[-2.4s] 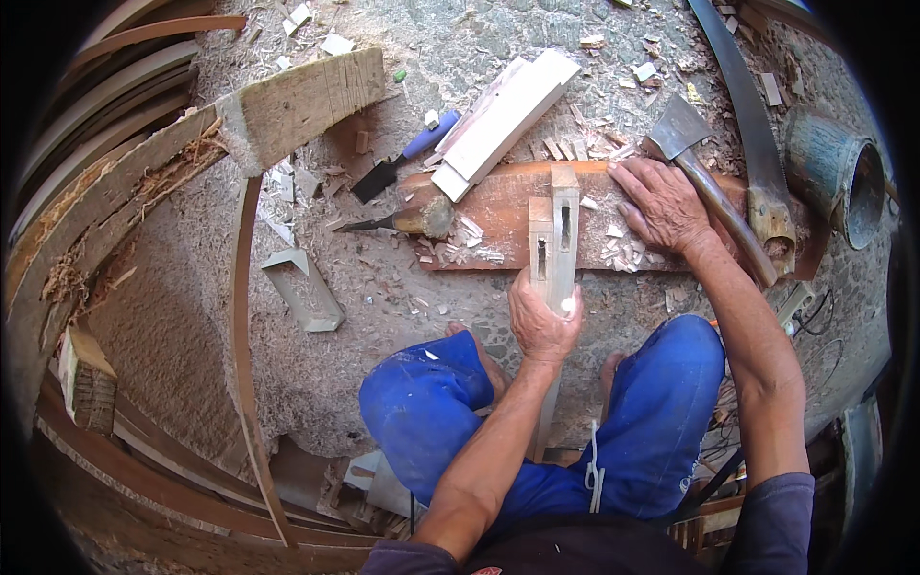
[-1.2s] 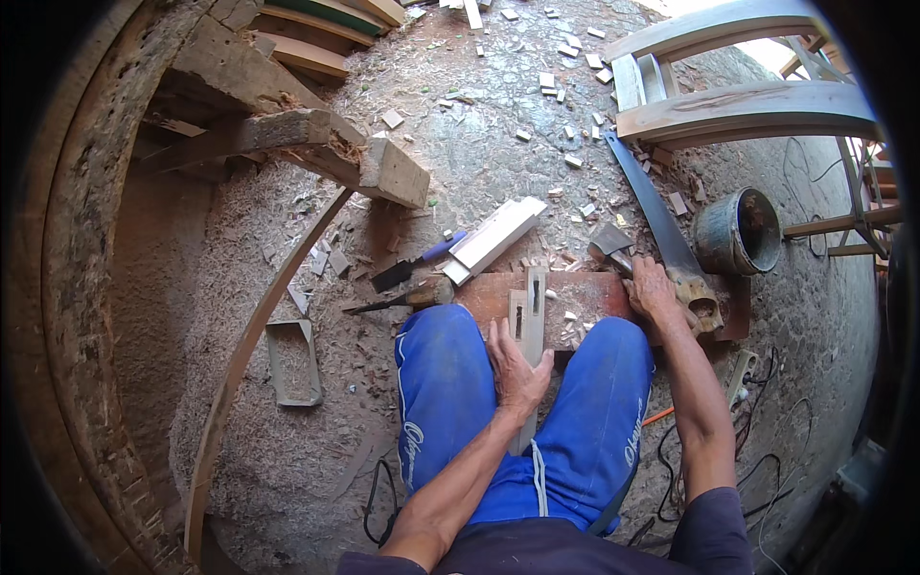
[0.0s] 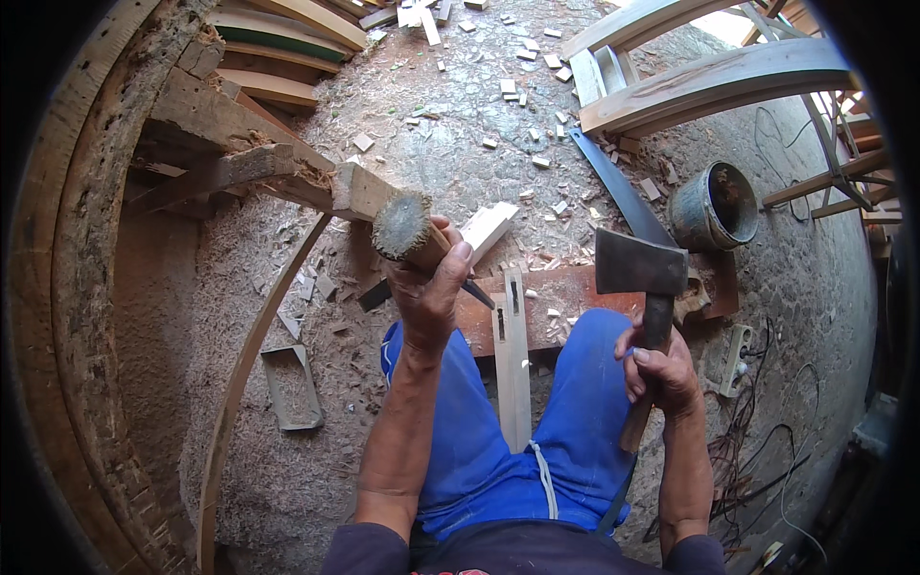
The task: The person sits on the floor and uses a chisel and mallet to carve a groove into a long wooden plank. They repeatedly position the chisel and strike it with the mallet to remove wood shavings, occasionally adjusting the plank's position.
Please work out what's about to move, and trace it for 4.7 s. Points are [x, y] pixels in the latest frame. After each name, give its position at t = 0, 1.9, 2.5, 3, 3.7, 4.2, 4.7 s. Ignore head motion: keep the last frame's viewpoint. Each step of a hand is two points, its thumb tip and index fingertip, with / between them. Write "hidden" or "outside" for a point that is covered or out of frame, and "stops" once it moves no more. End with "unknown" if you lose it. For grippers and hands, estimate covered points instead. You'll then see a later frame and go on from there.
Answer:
hatchet with wooden handle: [655, 316] [546, 327] [548, 355] [548, 351] [625, 385] [629, 379] [635, 374]
chisel with thick wooden handle: [434, 256] [491, 293] [492, 310] [472, 256] [406, 329] [485, 274] [516, 259]
left hand: [461, 245]/[445, 222] [529, 296]/[523, 272] [535, 305]/[527, 288] [509, 251]/[512, 251] [464, 290]/[454, 298] [532, 259]/[516, 260] [552, 250]/[537, 259]
right hand: [640, 349]/[634, 316] [580, 337]/[587, 281] [580, 359]/[571, 312] [561, 375]/[570, 339] [596, 406]/[609, 367] [600, 401]/[612, 365] [605, 391]/[618, 350]

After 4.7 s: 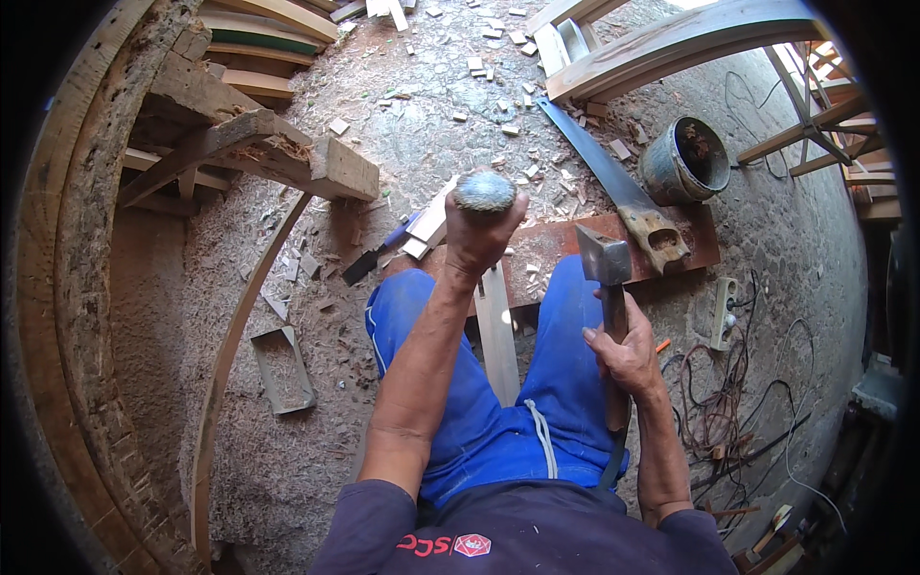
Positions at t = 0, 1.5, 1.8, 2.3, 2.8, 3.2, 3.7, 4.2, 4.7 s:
hatchet with wooden handle: [614, 308] [547, 227] [603, 301] [613, 320] [598, 307] [589, 300] [595, 296] stops
chisel with thick wooden handle: [484, 206] [495, 230] [507, 257] [486, 289] [362, 243] [383, 243] [350, 299] [359, 364] [359, 364]
chisel with purple handle: [381, 249] [381, 249] [381, 249] [381, 249] [381, 249] [381, 249] [381, 249] [381, 249] [400, 229]
left hand: [518, 194]/[505, 205] [524, 201]/[515, 181] [537, 224]/[523, 234] [531, 250]/[510, 252] [447, 177]/[426, 191] [408, 211]/[394, 217] [376, 291]/[353, 287] [370, 267]/[360, 254] [398, 251]/[390, 237]
right hand: [587, 331]/[596, 291] [579, 267]/[578, 230] [578, 323]/[588, 279] [591, 348]/[601, 313] [595, 324]/[602, 296] [593, 322]/[602, 296] [596, 319]/[603, 297] stops

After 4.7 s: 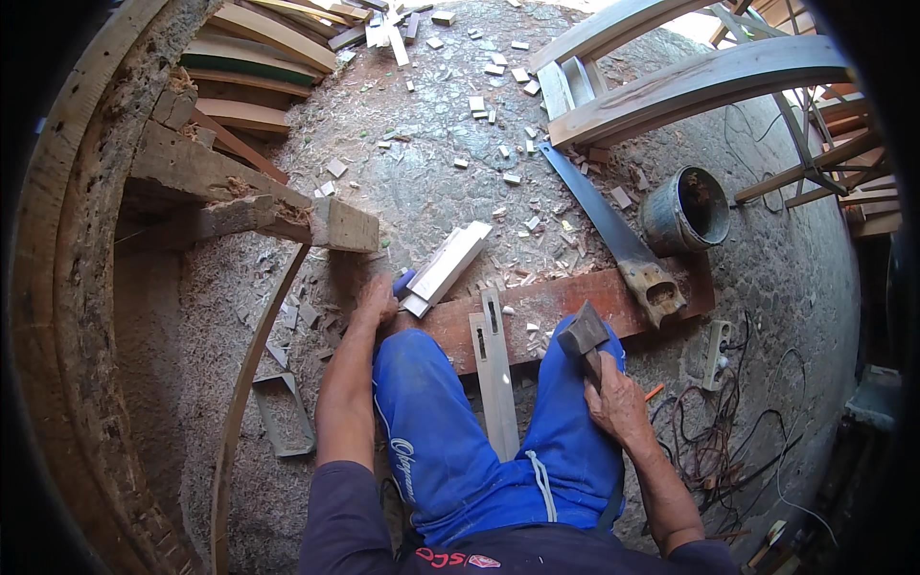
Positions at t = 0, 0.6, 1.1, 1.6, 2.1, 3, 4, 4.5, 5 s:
hatchet with wooden handle: [592, 361] [592, 350] [598, 350] [598, 350] [620, 348] [576, 343] [487, 330] [521, 314] [552, 333]
chisel with purple handle: [398, 286] [382, 352] [455, 404] [458, 354] [462, 338] [462, 325] [475, 339] hidden hidden
left hand: [394, 302]/[386, 286] [380, 249]/[373, 242] [463, 271]/[464, 298] [478, 255]/[475, 289] [486, 252]/[480, 284] [477, 238]/[473, 264] [489, 269]/[472, 250] [513, 279]/[497, 265] [506, 268]/[498, 271]
right hand: [589, 385]/[601, 363] [586, 368]/[602, 349] [590, 368]/[605, 348] [589, 368]/[604, 346] [595, 370]/[600, 336] [562, 369]/[569, 306] [529, 344]/[521, 313] [561, 331]/[552, 308] [562, 362]/[555, 310]

